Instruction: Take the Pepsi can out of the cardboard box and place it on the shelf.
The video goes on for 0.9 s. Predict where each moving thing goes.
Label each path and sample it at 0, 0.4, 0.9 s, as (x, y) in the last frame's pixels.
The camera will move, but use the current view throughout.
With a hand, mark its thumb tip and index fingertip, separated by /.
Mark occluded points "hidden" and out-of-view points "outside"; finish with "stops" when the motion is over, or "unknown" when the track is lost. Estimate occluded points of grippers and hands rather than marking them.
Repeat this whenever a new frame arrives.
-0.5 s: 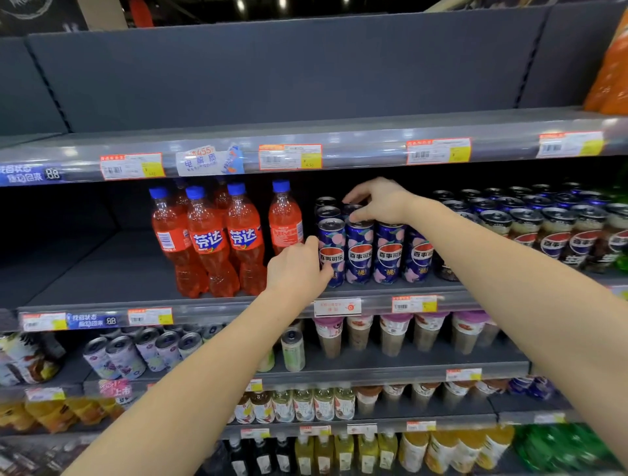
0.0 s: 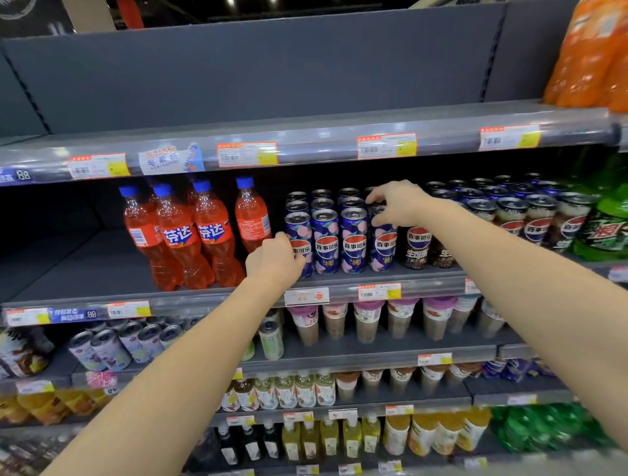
left hand: (299, 249)/(283, 246) (301, 259)/(284, 253) (303, 269)/(287, 260)
right hand: (371, 223)/(366, 200) (386, 230)/(385, 209) (382, 228)/(391, 212)

